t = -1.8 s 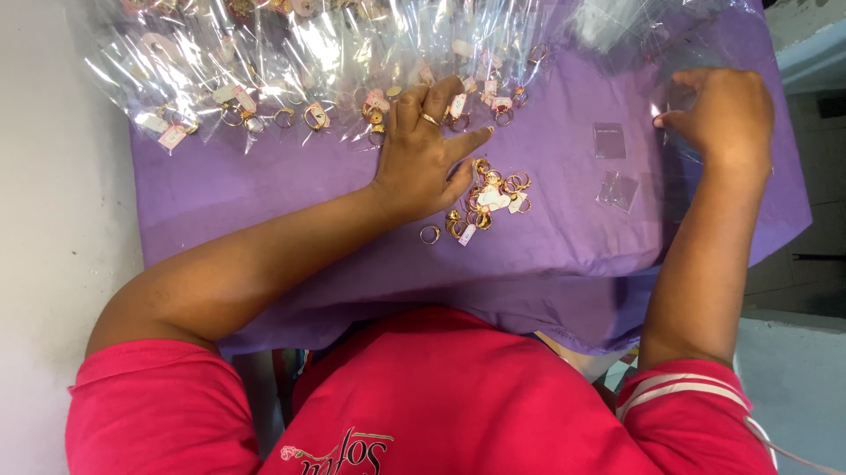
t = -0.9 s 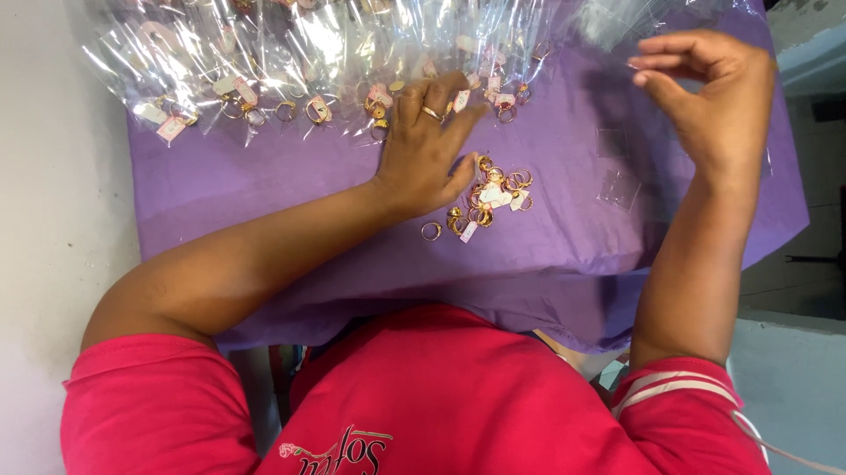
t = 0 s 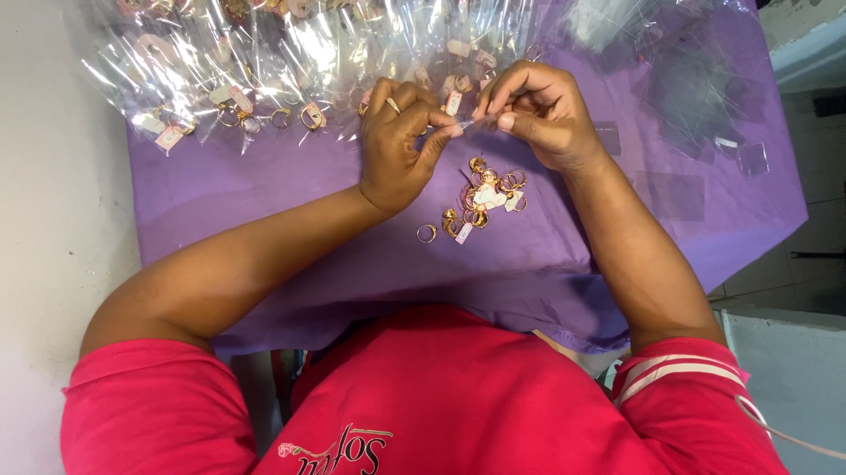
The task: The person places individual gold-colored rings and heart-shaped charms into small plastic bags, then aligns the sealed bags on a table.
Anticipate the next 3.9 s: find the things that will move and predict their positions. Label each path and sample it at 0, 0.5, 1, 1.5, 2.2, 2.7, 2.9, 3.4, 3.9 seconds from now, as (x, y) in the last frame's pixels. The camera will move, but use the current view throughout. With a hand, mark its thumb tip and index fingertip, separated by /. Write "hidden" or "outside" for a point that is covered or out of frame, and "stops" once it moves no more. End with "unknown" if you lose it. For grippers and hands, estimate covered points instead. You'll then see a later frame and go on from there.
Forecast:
left hand: (458, 123)/(448, 125) (443, 111)/(453, 72) (456, 123)/(471, 81) (449, 124)/(457, 66) (448, 125)/(463, 98) (448, 118)/(465, 104) (448, 121)/(468, 109) (442, 115)/(457, 113) (429, 99)/(445, 105)
right hand: (495, 119)/(495, 110) (496, 107)/(505, 77) (480, 131)/(466, 130) (474, 130)/(459, 112) (462, 151)/(450, 134) (470, 146)/(452, 124) (465, 152)/(450, 133) (471, 149)/(460, 136) (516, 184)/(506, 170)

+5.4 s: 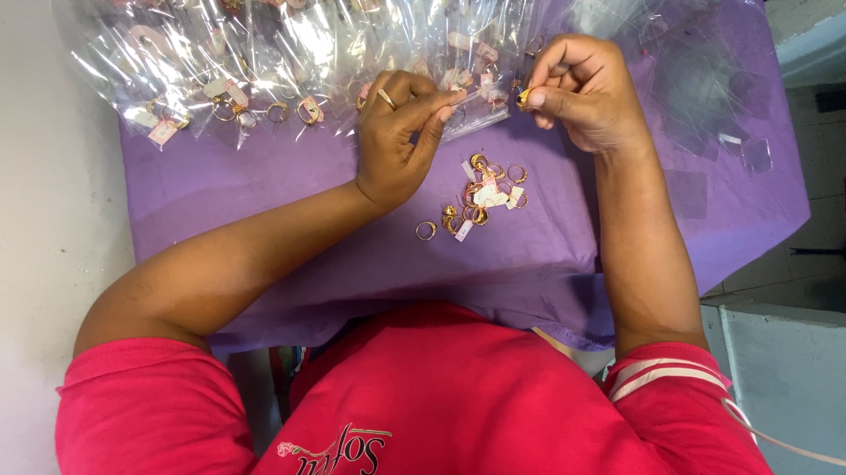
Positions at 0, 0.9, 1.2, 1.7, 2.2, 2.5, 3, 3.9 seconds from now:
small clear plastic bag: (473, 112) (473, 111) (474, 111) (473, 112) (476, 107) (482, 108) stops
gold ring with price tag: (525, 99) (485, 110) (475, 114) (456, 118) (459, 116) (476, 123) (478, 119) (471, 118)
left hand: (444, 105)/(461, 90) (444, 105)/(462, 91) (444, 105)/(461, 89) (444, 107)/(461, 88) (460, 118)/(468, 81) (454, 116)/(460, 73) (453, 115)/(464, 82) (466, 122)/(444, 136)
right hand: (525, 95)/(537, 87) (514, 87)/(523, 82) (509, 96)/(509, 88) (511, 100)/(502, 95) (497, 118)/(504, 100) (497, 114)/(516, 100) (509, 93)/(527, 86) (486, 115)/(487, 99)

